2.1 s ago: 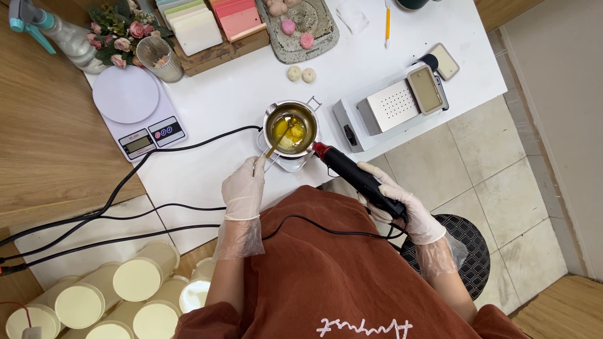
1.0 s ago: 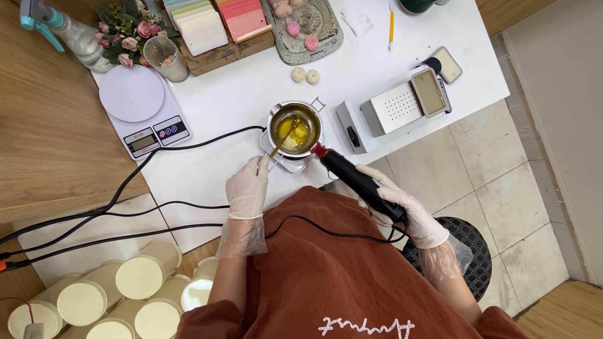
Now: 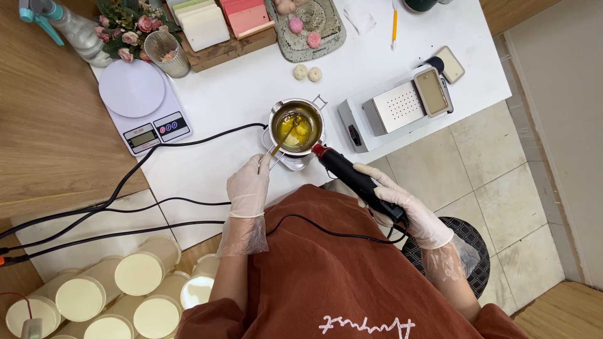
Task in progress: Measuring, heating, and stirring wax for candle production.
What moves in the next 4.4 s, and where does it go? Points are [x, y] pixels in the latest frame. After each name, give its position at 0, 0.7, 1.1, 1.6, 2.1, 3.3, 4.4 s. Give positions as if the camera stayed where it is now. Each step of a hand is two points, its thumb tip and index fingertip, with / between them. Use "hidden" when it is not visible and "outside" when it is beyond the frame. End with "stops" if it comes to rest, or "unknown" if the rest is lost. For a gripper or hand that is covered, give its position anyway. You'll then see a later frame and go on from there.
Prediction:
black heat gun with red nozzle: [360, 184] [353, 191] [351, 194] [353, 195] [356, 188] [353, 185] [356, 180]
left hand: [268, 156]/[263, 157] [268, 157]/[262, 158] [269, 157]/[264, 159] [260, 148]/[255, 148] [251, 136]/[242, 131] [241, 106]/[223, 101] [250, 91]/[230, 90]
right hand: [378, 188]/[358, 166] [374, 196]/[351, 174] [368, 199]/[350, 176] [370, 200]/[351, 177] [372, 198]/[355, 173] [372, 193]/[355, 171] [374, 189]/[357, 166]

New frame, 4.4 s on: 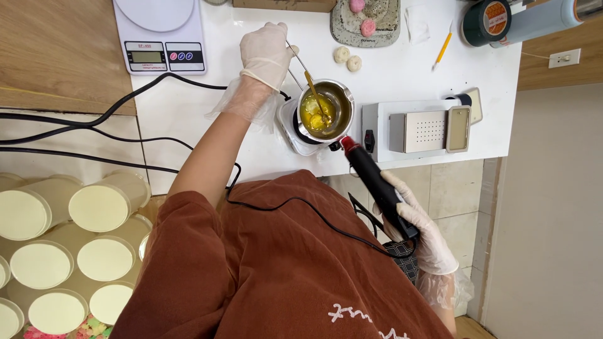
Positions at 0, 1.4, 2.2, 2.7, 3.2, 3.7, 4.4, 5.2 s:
steel melting pot with gold spoon: [325, 111] [329, 110] [330, 107] [331, 105] [333, 108] [334, 108] [333, 110] [336, 105]
black heat gun with red nozzle: [379, 187] [380, 182] [376, 186] [374, 185] [379, 187] [385, 188] [385, 188] [400, 159]
left hand: [298, 51]/[279, 40] [301, 50]/[282, 38] [299, 49]/[279, 38] [298, 49]/[277, 39] [292, 62]/[276, 52] [283, 82]/[277, 75] [280, 107]/[275, 104] [294, 137]/[293, 136]
right hand: [398, 204]/[382, 175] [399, 189]/[383, 163] [397, 190]/[381, 166] [393, 190]/[375, 167] [402, 191]/[383, 169] [408, 192]/[384, 168] [409, 193]/[384, 168] [425, 160]/[406, 136]

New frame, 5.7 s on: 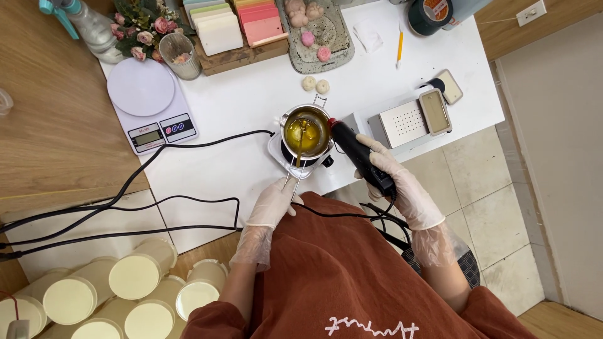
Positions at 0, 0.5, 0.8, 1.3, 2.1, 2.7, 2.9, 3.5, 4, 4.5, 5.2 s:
black heat gun with red nozzle: [362, 157] [354, 153] [354, 152] [354, 152] [348, 148] [344, 145] [344, 145] [340, 145] [351, 151] [360, 172] [365, 167]
left hand: [295, 179]/[297, 184] [298, 180]/[298, 183] [299, 181]/[298, 186] [299, 183]/[300, 191] [298, 183]/[300, 192] [299, 183]/[298, 186] [300, 181]/[299, 187] [298, 182]/[296, 183] [299, 181]/[299, 189] [303, 183]/[301, 201] [307, 183]/[303, 196]
right hand: [376, 152]/[360, 137] [366, 147]/[351, 134] [365, 146]/[352, 131] [364, 146]/[351, 132] [359, 142]/[344, 129] [353, 139]/[340, 125] [352, 139]/[339, 126] [346, 136]/[334, 124] [360, 143]/[348, 130] [370, 166]/[358, 151] [379, 159]/[363, 146]

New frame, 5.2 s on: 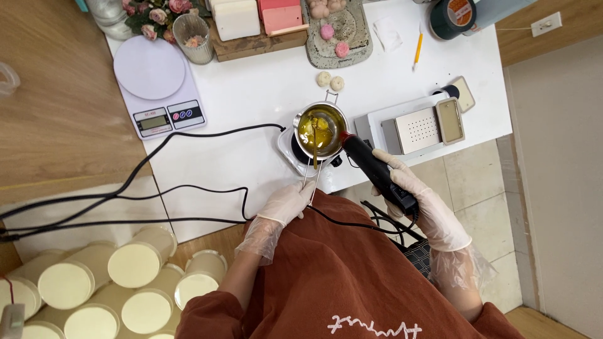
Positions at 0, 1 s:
steel melting pot with gold spoon: [320, 130] [309, 142]
black heat gun with red nozzle: [379, 174] [395, 170]
left hand: [314, 182]/[307, 194] [252, 132]/[234, 131]
right hand: [396, 168]/[377, 151] [418, 161]/[376, 157]

